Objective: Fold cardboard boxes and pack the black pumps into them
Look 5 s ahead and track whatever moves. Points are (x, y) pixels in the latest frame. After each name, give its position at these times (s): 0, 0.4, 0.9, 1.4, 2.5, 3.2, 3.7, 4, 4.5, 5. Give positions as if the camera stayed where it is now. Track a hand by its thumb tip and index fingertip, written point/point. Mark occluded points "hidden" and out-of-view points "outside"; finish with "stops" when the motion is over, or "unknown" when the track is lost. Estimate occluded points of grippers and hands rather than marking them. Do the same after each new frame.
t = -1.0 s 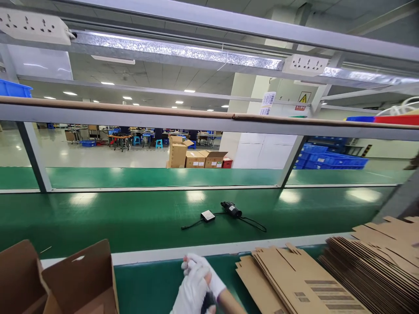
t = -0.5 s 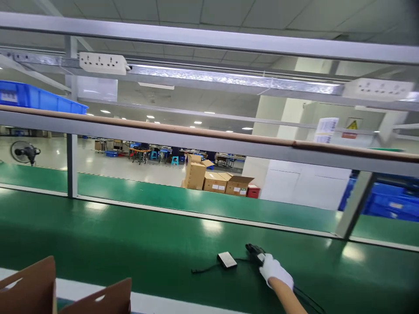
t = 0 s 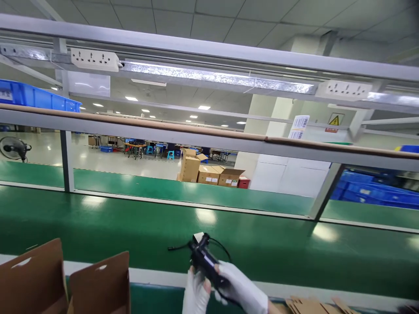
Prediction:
black pump with cable: (206, 260) hidden hidden hidden outside outside outside outside hidden hidden
brown cardboard box: (101, 290) (101, 290) (101, 290) (101, 290) (96, 298) (108, 301) outside outside outside outside
right hand: (213, 266)/(207, 273) outside outside outside (74, 283)/(75, 268) outside outside outside (107, 308)/(118, 291) outside

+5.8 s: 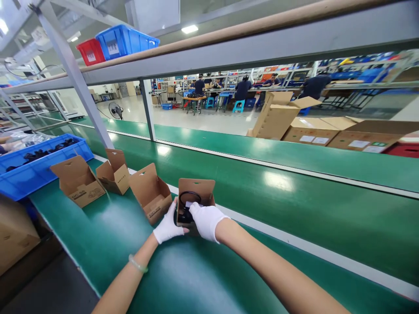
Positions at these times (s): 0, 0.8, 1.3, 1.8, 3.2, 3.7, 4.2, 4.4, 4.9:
black pump with cable: hidden (300, 184) (331, 200) stops
brown cardboard box: (195, 208) (276, 185) (326, 200) stops
left hand: (189, 232)/(177, 199) (227, 199)/(220, 193) (222, 224)/(215, 214) (284, 265)/(268, 242) outside outside outside outside outside/(258, 284)
right hand: (203, 230)/(194, 209) (354, 266)/(340, 256) unknown

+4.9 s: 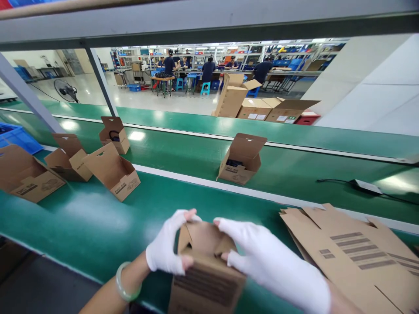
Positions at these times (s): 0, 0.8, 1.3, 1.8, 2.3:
brown cardboard box: (206, 270) (197, 240) (187, 218) (179, 217) (181, 234)
left hand: (192, 272)/(194, 211) (186, 245)/(189, 214) (176, 206)/(179, 201) (170, 203)/(176, 204) (175, 212)/(178, 214)
right hand: (228, 250)/(215, 229) (220, 215)/(201, 207) (198, 230)/(197, 235) unknown

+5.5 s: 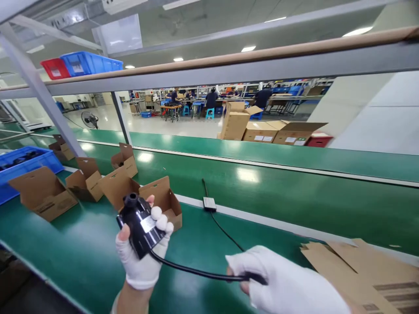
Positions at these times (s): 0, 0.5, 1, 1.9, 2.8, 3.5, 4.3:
black pump with cable: (141, 225) (175, 294) (154, 239) (153, 217) (160, 222) (152, 221) (154, 218)
left hand: (128, 226)/(149, 201) outside/(194, 273) (166, 259)/(154, 222) (152, 229)/(146, 206) (150, 227)/(147, 206) (150, 227)/(148, 207) (152, 230)/(150, 208)
right hand: (250, 291)/(238, 292) (192, 251)/(188, 264) (170, 252)/(159, 220) (159, 226)/(158, 223) outside/(182, 275) (175, 260)/(181, 259) (163, 223)/(158, 214)

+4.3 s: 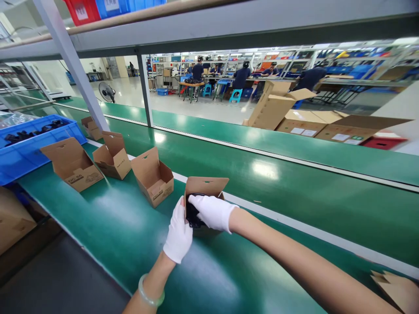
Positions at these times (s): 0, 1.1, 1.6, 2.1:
brown cardboard box: (204, 206) (204, 207) (217, 199) (227, 193)
black pump with cable: (196, 215) (201, 214) (198, 214) (225, 199)
right hand: (200, 217)/(191, 206) (225, 230)/(220, 228) (217, 222)/(210, 219) (289, 231)/(277, 226)

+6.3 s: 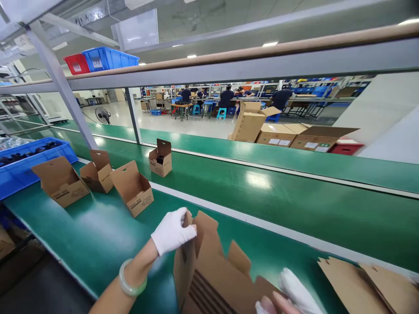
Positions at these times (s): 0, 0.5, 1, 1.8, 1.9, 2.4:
brown cardboard box: (216, 275) (209, 298) (212, 293) outside outside (204, 301)
left hand: (199, 229)/(191, 225) (187, 269)/(196, 234) outside/(214, 280) outside/(209, 265) outside/(212, 270) (190, 285)/(192, 231)

